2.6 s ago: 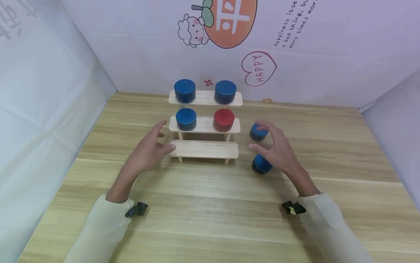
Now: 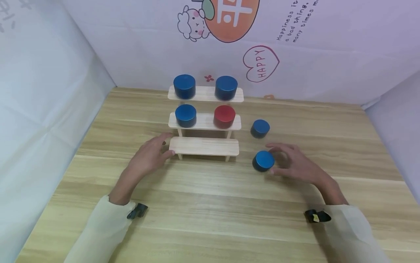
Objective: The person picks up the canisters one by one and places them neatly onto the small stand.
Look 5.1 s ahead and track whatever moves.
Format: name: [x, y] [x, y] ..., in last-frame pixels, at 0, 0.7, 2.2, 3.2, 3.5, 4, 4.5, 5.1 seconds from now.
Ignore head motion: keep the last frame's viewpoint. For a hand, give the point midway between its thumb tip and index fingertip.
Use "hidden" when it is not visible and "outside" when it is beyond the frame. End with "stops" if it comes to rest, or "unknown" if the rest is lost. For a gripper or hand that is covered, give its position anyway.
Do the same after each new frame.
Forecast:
blue round canister: [264, 161] [264, 161] [263, 152] [258, 150] [255, 148] [247, 146] [239, 146] [231, 145]
right hand: [271, 159] [266, 160] [265, 151] [260, 149] [258, 147] [249, 145] [242, 145] [233, 145]

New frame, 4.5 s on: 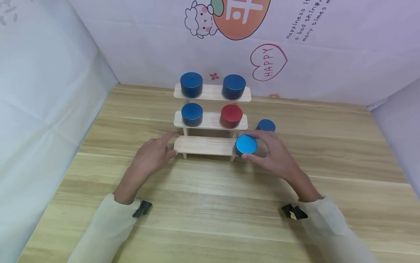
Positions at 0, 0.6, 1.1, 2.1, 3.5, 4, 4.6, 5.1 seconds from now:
blue round canister: [246, 146] [239, 146] [227, 146] [209, 147] [195, 142] stops
right hand: [248, 145] [240, 145] [228, 145] [209, 146] [196, 140] [194, 139] [194, 140] [197, 142]

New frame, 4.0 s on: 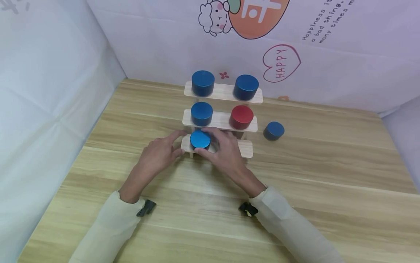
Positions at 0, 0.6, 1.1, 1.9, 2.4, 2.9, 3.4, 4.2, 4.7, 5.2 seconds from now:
right hand: [203, 139] [203, 140] [206, 142] [231, 148] [243, 147] [261, 143] [278, 136] [299, 127] [301, 129] [296, 128]

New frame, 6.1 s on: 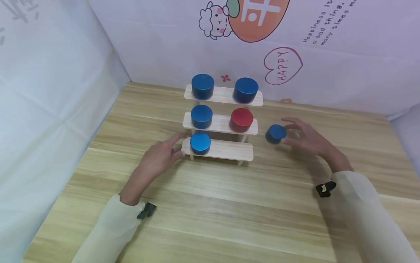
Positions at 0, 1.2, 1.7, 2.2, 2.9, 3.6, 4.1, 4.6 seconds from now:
blue round canister: [276, 134] [278, 135] [276, 134] [275, 135] [273, 140] [259, 147] [248, 148] [241, 148]
right hand: [286, 129] [279, 133] [277, 132] [276, 132] [273, 138] [262, 146] [252, 147] [245, 146]

